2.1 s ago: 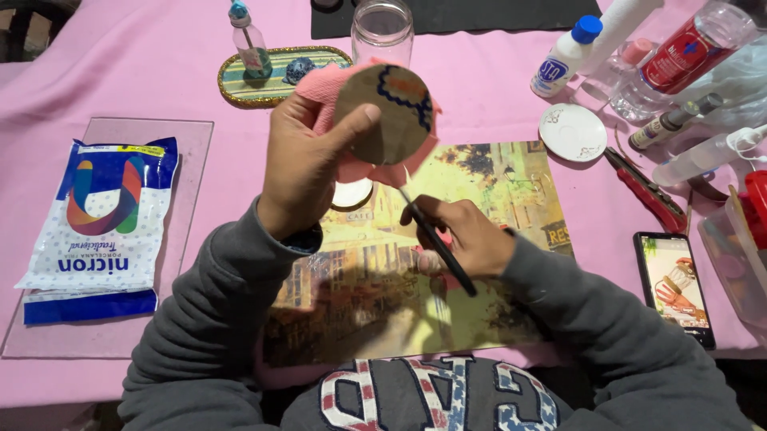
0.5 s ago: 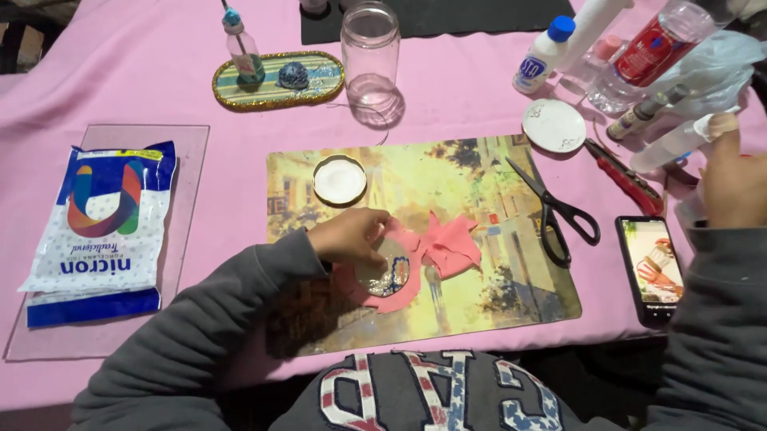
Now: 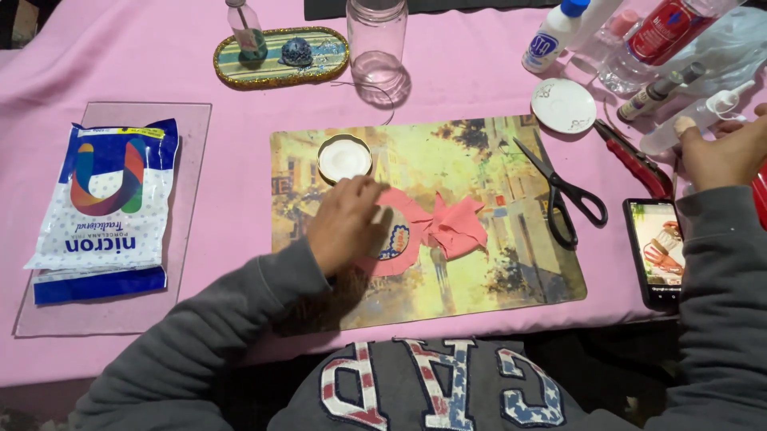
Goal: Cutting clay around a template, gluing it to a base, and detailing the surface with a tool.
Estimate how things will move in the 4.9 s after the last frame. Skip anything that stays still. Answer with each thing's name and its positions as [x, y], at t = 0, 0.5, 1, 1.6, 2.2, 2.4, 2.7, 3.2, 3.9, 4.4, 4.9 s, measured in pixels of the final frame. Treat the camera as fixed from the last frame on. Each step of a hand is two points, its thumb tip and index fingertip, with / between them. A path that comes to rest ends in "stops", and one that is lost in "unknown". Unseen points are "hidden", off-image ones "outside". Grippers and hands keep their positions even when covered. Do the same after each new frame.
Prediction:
cardboard disc with pink covering: [382, 235] [387, 212] [397, 172] [382, 146] stops
clear glue bottle: [686, 123] [699, 118] [509, 139] [424, 72] [401, 77] [397, 92] [388, 103] [396, 93] [388, 109] [390, 105] [390, 101]
left hand: [387, 222]/[386, 190] [399, 233]/[405, 228] [424, 227]/[413, 184] [428, 246]/[413, 188] [433, 250]/[409, 198] [434, 246]/[414, 195] [433, 253]/[411, 213] [438, 249]/[414, 199] [444, 262]/[421, 190] [442, 261]/[413, 208] [443, 264]/[413, 207]
right hand: [684, 119]/[753, 108] [710, 92]/[716, 111] [510, 95]/[486, 105] [432, 95]/[434, 66] [395, 112]/[395, 57] [390, 130]/[383, 87] [384, 140]/[374, 98] [383, 131]/[384, 97] [375, 138]/[377, 109] [372, 130]/[386, 104] [373, 132]/[389, 101]

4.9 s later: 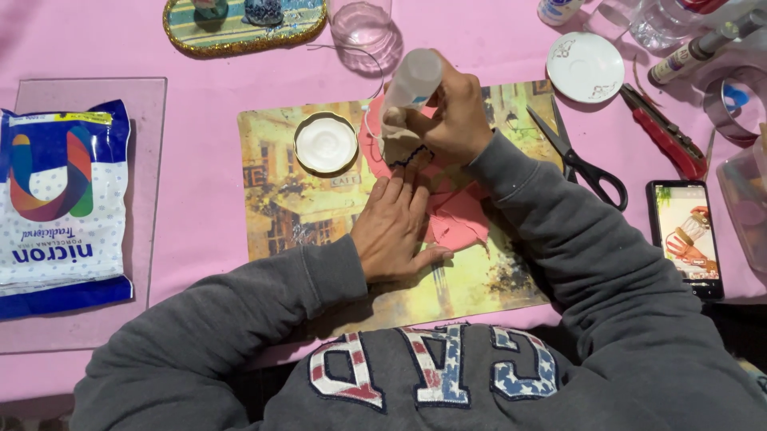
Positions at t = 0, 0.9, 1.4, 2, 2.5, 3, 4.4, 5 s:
clear glue bottle: [410, 87] [413, 95] [409, 101] [413, 94] [420, 85] [436, 75] [441, 105] [427, 114]
right hand: [387, 116]/[404, 81] [388, 126]/[397, 91] [382, 125]/[400, 95] [385, 118]/[404, 87] [393, 103]/[416, 77] [403, 91]/[430, 63] [415, 121]/[432, 95] [402, 134]/[419, 105]

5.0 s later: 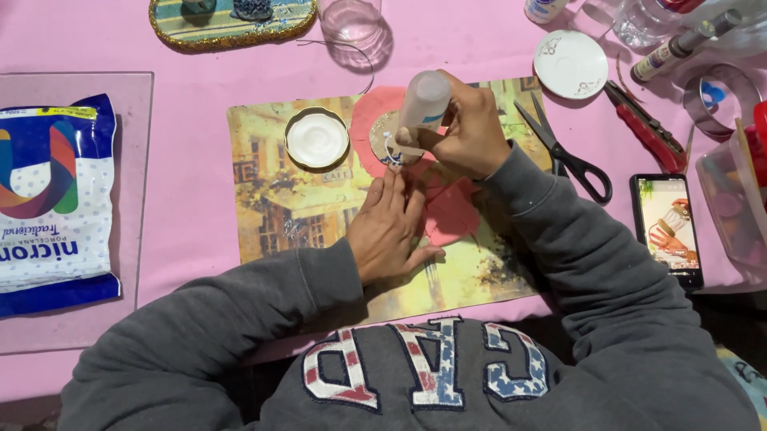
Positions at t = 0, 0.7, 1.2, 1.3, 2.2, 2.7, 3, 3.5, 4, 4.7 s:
clear glue bottle: [421, 111] [408, 114] [401, 114] [401, 113] [400, 101] [416, 92] [425, 88] [443, 78] [454, 83] [423, 109]
right hand: [396, 132]/[413, 101] [384, 140]/[399, 104] [380, 132]/[395, 107] [376, 131]/[395, 106] [377, 117]/[396, 86] [388, 112]/[408, 73] [396, 103]/[419, 78] [411, 89]/[437, 66] [422, 95]/[449, 80] [399, 121]/[412, 100]

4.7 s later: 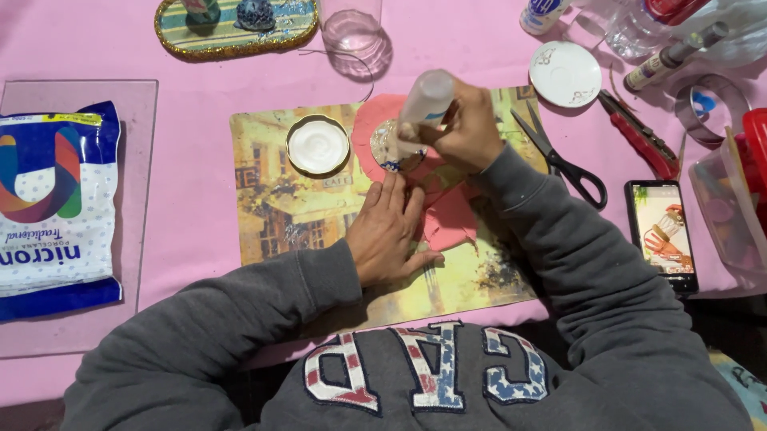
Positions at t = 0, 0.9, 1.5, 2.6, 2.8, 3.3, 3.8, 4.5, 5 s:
clear glue bottle: [423, 109] [404, 92] [426, 111] [420, 94] [435, 105] [424, 96] [425, 89] [455, 96] [564, 83]
left hand: [444, 257]/[419, 186] [447, 259]/[419, 190] [444, 255]/[419, 185] [444, 254]/[420, 184] [443, 254]/[421, 185] [444, 255]/[420, 184] [444, 255]/[421, 183] [445, 255]/[422, 182] [428, 222]/[424, 193]
right hand: [400, 121]/[413, 100] [377, 110]/[396, 71] [400, 128]/[412, 101] [392, 112]/[411, 79] [403, 122]/[422, 103] [398, 112]/[415, 89] [395, 103]/[413, 85] [437, 98]/[450, 87] [552, 125]/[574, 87]

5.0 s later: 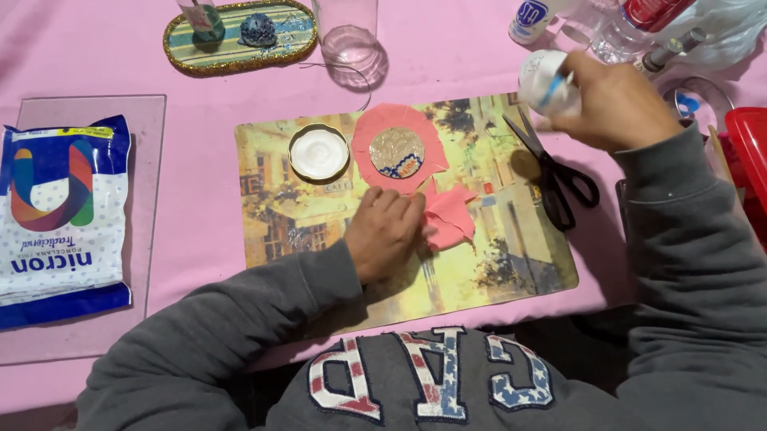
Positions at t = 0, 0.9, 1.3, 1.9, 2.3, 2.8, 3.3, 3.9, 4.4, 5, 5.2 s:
clear glue bottle: [551, 84] [606, 116] stops
left hand: [423, 224]/[418, 196] [372, 196]/[372, 204] [375, 188]/[374, 199] [396, 202]/[399, 176] [385, 206]/[383, 190] [397, 214]/[397, 185] [398, 215]/[396, 187] [381, 194]/[387, 170] [379, 201]/[382, 183] stops
right hand: [543, 125]/[562, 87] [576, 124]/[585, 128] [564, 120]/[575, 117] [437, 172]/[439, 166] [431, 180]/[437, 175] [418, 182]/[425, 177] [416, 163]/[412, 153] [424, 198]/[409, 177] [419, 198]/[405, 166] [424, 189]/[400, 162] [419, 194]/[398, 160]

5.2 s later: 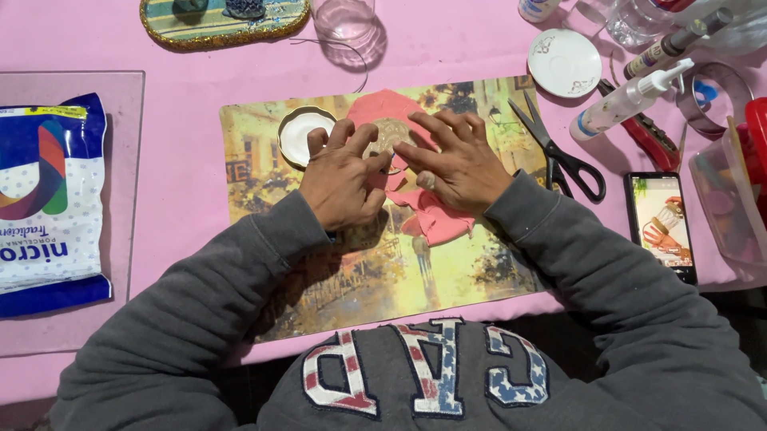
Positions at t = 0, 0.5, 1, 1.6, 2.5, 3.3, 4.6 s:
left hand: [374, 192]/[381, 171] [375, 193]/[380, 170] [376, 194]/[379, 171] [376, 195]/[378, 172] [375, 195]/[377, 172] [391, 197]/[388, 173] [382, 192]/[372, 185]
right hand: [418, 184]/[396, 148] [420, 186]/[397, 150] [433, 158]/[441, 128] [415, 139]/[412, 107] [423, 152]/[411, 130] [419, 153]/[415, 140] [439, 130]/[444, 117]

